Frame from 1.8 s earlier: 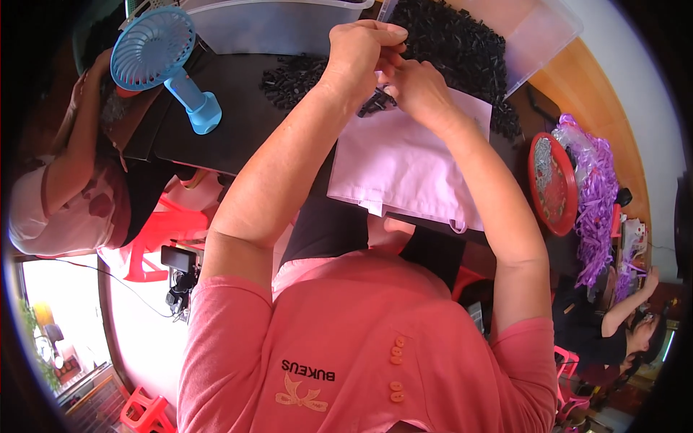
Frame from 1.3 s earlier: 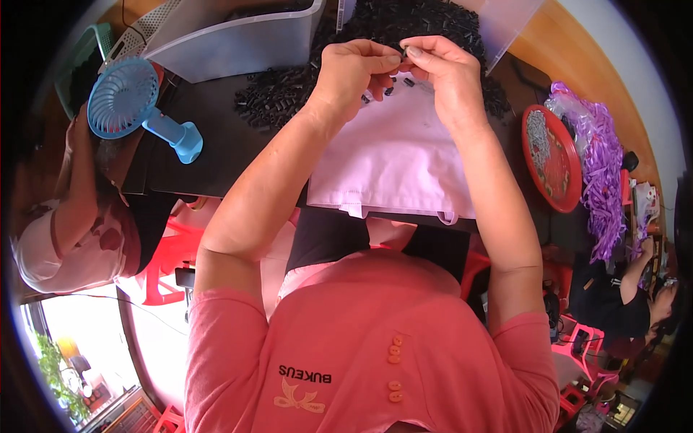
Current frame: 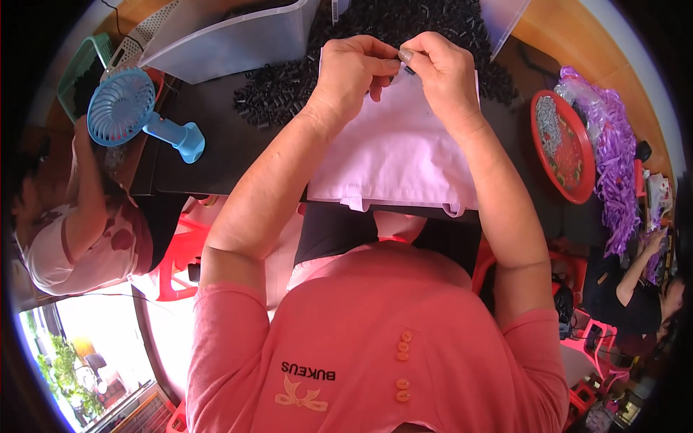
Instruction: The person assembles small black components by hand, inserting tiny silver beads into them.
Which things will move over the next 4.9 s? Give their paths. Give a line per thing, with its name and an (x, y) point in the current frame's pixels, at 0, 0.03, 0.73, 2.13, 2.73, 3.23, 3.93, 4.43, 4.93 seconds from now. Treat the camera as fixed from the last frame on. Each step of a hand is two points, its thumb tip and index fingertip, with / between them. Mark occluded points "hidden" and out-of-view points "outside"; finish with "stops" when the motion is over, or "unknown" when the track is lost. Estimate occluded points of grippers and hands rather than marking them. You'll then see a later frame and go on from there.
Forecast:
small black plastic component: hidden hidden hidden (401, 61) (421, 61) hidden hidden hidden (411, 59)
left hand: (398, 63)/(397, 60) (397, 63)/(397, 60) (392, 55)/(394, 56) (398, 63)/(401, 57) (419, 67)/(416, 63) (401, 66)/(401, 62) (412, 74)/(411, 65) (412, 66)/(408, 64) (410, 60)/(408, 54)
right hand: (406, 53)/(410, 52) (405, 54)/(409, 53) (395, 67)/(399, 52) (417, 78)/(412, 71) (431, 58)/(428, 63) (404, 66)/(404, 66) (419, 62)/(418, 65) stops

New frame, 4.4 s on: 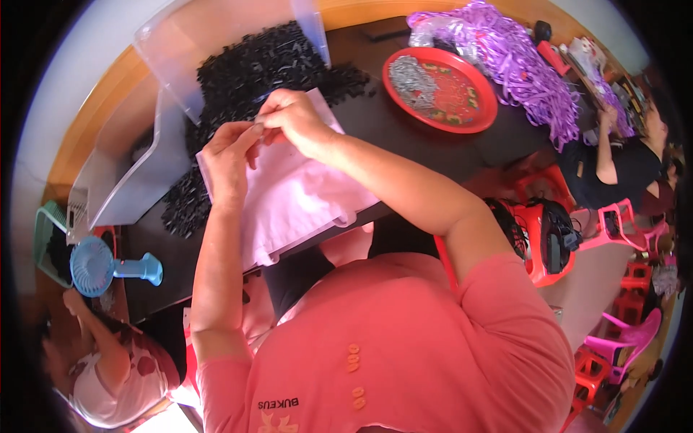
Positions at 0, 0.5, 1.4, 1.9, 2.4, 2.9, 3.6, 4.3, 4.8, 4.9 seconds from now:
small black plastic component: hidden (257, 121) (261, 119) (266, 124) (242, 112) hidden hidden hidden hidden hidden
small black plastic component: hidden hidden hidden hidden (255, 141) (255, 141) (255, 141) (256, 120) (257, 104) (259, 108)
left hand: (260, 127)/(258, 127) (256, 123)/(255, 118) (264, 126)/(262, 120) (267, 127)/(264, 120) (235, 118)/(236, 114) (187, 119)/(188, 116) (184, 117)/(184, 115) (205, 114)/(205, 113) (248, 120)/(248, 116) (250, 121)/(251, 117)
right hand: (262, 119)/(262, 118) (261, 118)/(263, 119) (266, 110)/(264, 109) (270, 115)/(265, 108) (265, 123)/(254, 109) (237, 281)/(220, 274) (233, 342)/(220, 336) (250, 148)/(250, 144) (252, 98)/(244, 100) (252, 103)/(245, 104)

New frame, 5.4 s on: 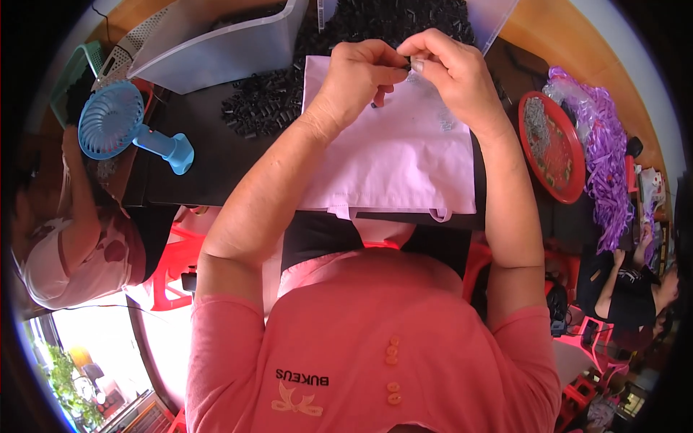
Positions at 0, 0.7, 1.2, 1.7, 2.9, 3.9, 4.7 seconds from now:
left hand: (403, 73)/(403, 70) (401, 69)/(401, 68) (402, 68)/(402, 67) (402, 67)/(403, 67) (394, 58)/(401, 64) (387, 43)/(389, 50) (374, 104)/(371, 91)
right hand: (422, 61)/(410, 52) (413, 59)/(403, 51) (419, 56)/(410, 47) (413, 57)/(407, 48) (398, 71)/(407, 57) (395, 63)/(408, 54) (391, 81)/(386, 79)

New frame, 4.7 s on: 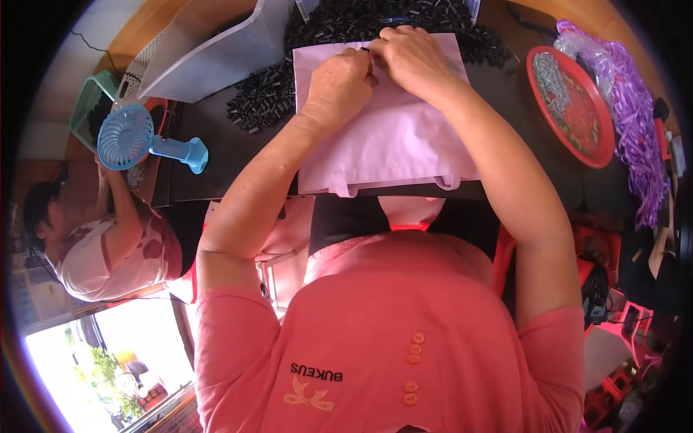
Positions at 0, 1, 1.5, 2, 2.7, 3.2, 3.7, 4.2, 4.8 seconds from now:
small black plastic component: (364, 83) (364, 83) (364, 83) (364, 83) (370, 91) (370, 51) (370, 48) hidden hidden
left hand: (371, 82)/(366, 69) (372, 57)/(369, 52) (376, 96)/(382, 90) (375, 56)/(373, 52) (373, 95)/(370, 84) (375, 60)/(372, 52) (374, 55)/(376, 53) (366, 42)/(371, 45) (295, 10)/(304, 14)
right hand: (385, 57)/(381, 56) (390, 36)/(387, 42) (394, 37)/(393, 42) (376, 48)/(384, 64) (388, 51)/(391, 57) (388, 49)/(393, 56) (382, 47)/(389, 47) (374, 48)/(372, 36) (384, 63)/(376, 61)

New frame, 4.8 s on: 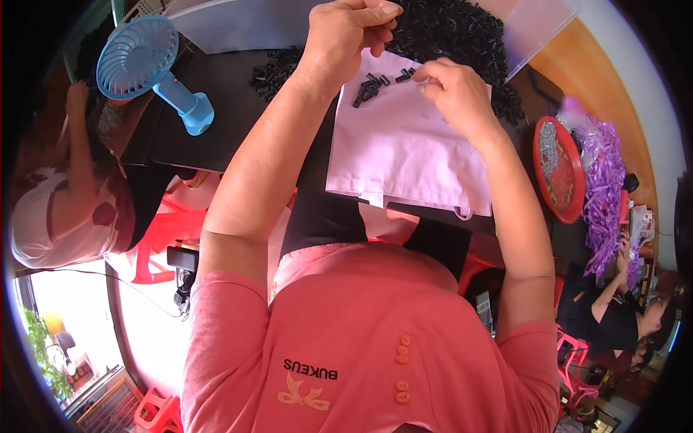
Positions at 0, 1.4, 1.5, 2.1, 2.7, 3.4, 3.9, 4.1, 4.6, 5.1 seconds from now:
small black plastic component: hidden hidden hidden (371, 84) (435, 64) stops
left hand: (391, 7)/(393, 14) (396, 16)/(397, 20) (397, 17)/(398, 21) (400, 25)/(399, 27) (427, 61)/(428, 62) (431, 70)/(431, 67) (434, 76)/(434, 74) (434, 78)/(433, 77) (429, 68)/(428, 69) (432, 74)/(432, 72)
right hand: (427, 89)/(420, 84) (384, 91)/(373, 85) (384, 91)/(372, 85) (389, 90)/(381, 83) (435, 70)/(437, 66) (447, 62)/(437, 56) (448, 69)/(439, 65) (444, 70)/(437, 68) (440, 60)/(435, 61) (444, 66)/(440, 61)

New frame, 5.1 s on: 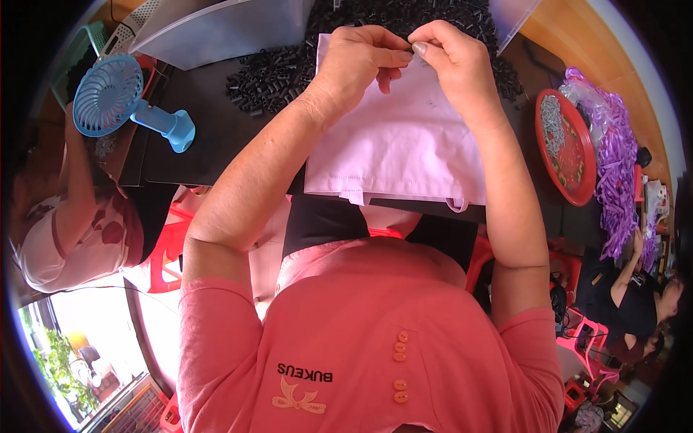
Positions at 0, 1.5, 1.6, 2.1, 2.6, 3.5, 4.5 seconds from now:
left hand: (407, 55)/(408, 54) (396, 49)/(396, 49) (396, 48)/(398, 48) (394, 36)/(404, 50) outside (401, 33)/(406, 44) (408, 52)/(408, 52)
right hand: (419, 44)/(415, 40) (404, 60)/(403, 44) (398, 62)/(403, 42) (403, 53)/(419, 37) (416, 39)/(425, 31) (417, 41)/(417, 43) (420, 44)/(416, 45)

